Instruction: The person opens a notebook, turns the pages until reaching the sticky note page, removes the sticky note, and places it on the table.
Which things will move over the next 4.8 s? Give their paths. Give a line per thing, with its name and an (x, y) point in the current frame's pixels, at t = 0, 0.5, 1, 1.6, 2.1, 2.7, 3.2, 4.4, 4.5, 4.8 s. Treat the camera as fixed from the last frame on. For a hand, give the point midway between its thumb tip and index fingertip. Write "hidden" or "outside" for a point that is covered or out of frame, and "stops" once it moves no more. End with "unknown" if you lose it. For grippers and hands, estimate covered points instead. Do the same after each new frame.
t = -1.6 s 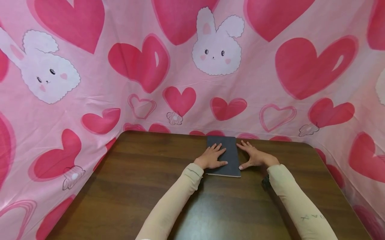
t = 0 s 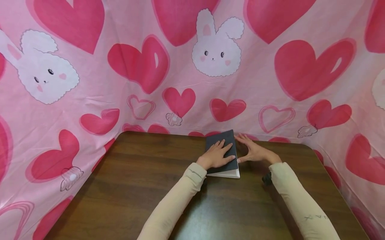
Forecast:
dark gray notebook: (222, 155) (221, 154) (220, 155) (214, 156) (208, 155) stops
left hand: (235, 151) (233, 144) (227, 141) (209, 136) (187, 142) (195, 153) (200, 156) (203, 158) (205, 158) (213, 164)
right hand: (236, 149) (230, 143) (230, 148) (232, 158) (232, 159) unknown

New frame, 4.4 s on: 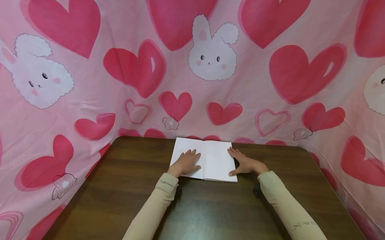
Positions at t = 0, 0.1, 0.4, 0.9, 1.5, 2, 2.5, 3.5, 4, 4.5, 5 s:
left hand: (200, 162) (202, 163) (210, 169) (215, 179) (215, 180) (215, 179) (215, 178) (209, 163) (204, 159) (193, 160) (176, 165)

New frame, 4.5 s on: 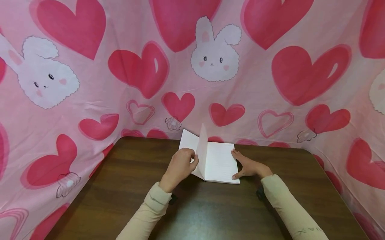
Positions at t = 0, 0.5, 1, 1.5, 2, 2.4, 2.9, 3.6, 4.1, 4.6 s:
left hand: (195, 160) (179, 165) (173, 171) (173, 176) (175, 170) (199, 162) (204, 156) stops

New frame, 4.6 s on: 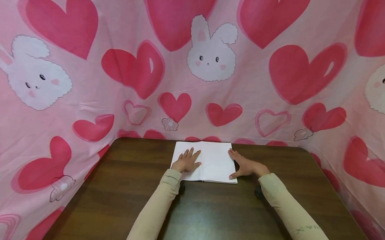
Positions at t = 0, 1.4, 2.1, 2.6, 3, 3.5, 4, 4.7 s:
left hand: (200, 158) (214, 181) (214, 180) (210, 178) (208, 173) (205, 158) (195, 160) (174, 168)

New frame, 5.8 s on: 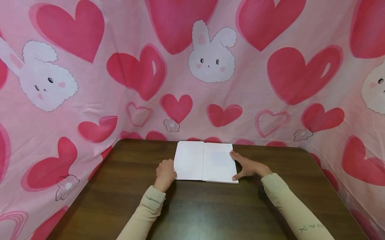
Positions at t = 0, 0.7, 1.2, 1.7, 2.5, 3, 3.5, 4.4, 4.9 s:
left hand: (172, 172) (205, 156) (200, 158) (201, 159) (204, 165) (216, 176) (216, 182) stops

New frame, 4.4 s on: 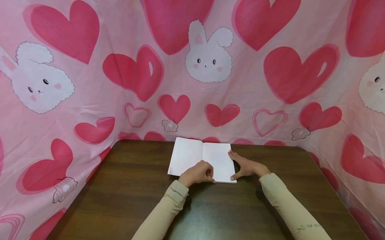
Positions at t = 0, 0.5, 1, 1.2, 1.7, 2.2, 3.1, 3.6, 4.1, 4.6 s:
left hand: (213, 182) (214, 182) (212, 180) (210, 179) (208, 177) (205, 170) (199, 159) (191, 163) (180, 167) (171, 175)

